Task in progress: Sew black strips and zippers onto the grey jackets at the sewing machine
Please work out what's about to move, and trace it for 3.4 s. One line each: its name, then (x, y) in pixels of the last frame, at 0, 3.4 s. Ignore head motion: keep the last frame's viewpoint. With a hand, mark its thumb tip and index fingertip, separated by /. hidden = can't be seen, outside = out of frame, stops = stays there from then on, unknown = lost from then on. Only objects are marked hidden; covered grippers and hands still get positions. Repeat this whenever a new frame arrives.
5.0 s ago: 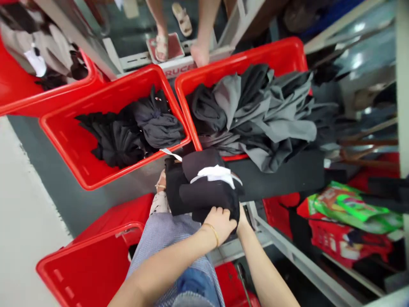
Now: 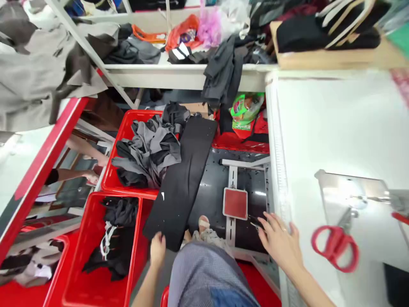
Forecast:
right hand: (262, 228)/(259, 219) (223, 270)/(224, 277)

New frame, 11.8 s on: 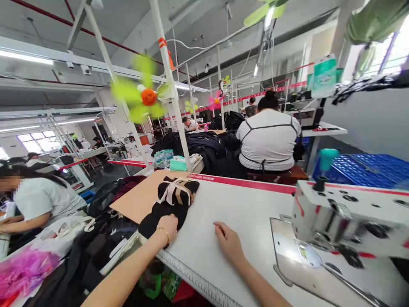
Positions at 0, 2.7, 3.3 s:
folded stack of long black fabric pieces: (164, 216) (197, 222) (188, 222)
cream cloth tie strip: (174, 189) (232, 221) (187, 208)
black fabric bundle with tan band: (183, 191) (228, 237) (203, 228)
left hand: (174, 226)/(175, 224) (181, 239)/(192, 224) (163, 210)/(161, 206)
right hand: (217, 227)/(213, 225) (235, 226)/(233, 221) (194, 209)/(192, 199)

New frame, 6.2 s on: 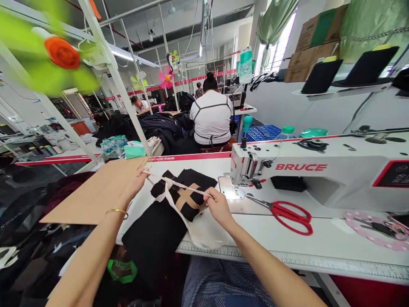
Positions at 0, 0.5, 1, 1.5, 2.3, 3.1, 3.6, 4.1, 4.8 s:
cream cloth tie strip: (171, 188) (157, 194) (171, 228) (149, 194) (141, 196) (179, 205) (168, 206) (164, 211) (158, 219)
right hand: (210, 199)/(204, 200) (213, 211)/(219, 223) (172, 252)/(174, 225) (142, 184)/(147, 196) (165, 180)/(164, 182) (190, 208)/(188, 211) (201, 222)/(198, 225) unknown

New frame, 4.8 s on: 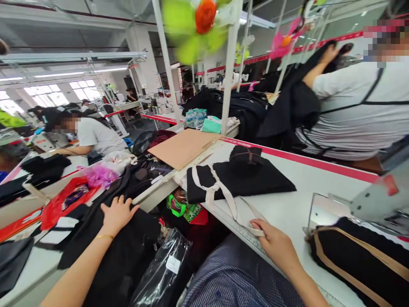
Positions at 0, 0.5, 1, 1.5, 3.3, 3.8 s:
cream cloth tie strip: (220, 189) (219, 187) (223, 194) (229, 200) (223, 197) (223, 197)
black fabric bundle with tan band: (361, 260) (361, 260) (361, 260) (361, 260) (369, 261) (378, 273)
small black fabric bundle with brown string: (247, 159) (247, 159) (254, 159) (253, 172) hidden (162, 211)
dark grey garment piece: (118, 239) (141, 202) stops
left hand: (138, 204)/(132, 202) (178, 185)/(175, 178) (260, 148)/(250, 151) (250, 184)/(251, 170) (261, 199)/(255, 187) (396, 290)/(366, 241)
right hand: (255, 226)/(250, 226) (260, 231)/(250, 227) (267, 231)/(254, 223) (261, 223)/(253, 222) outside outside

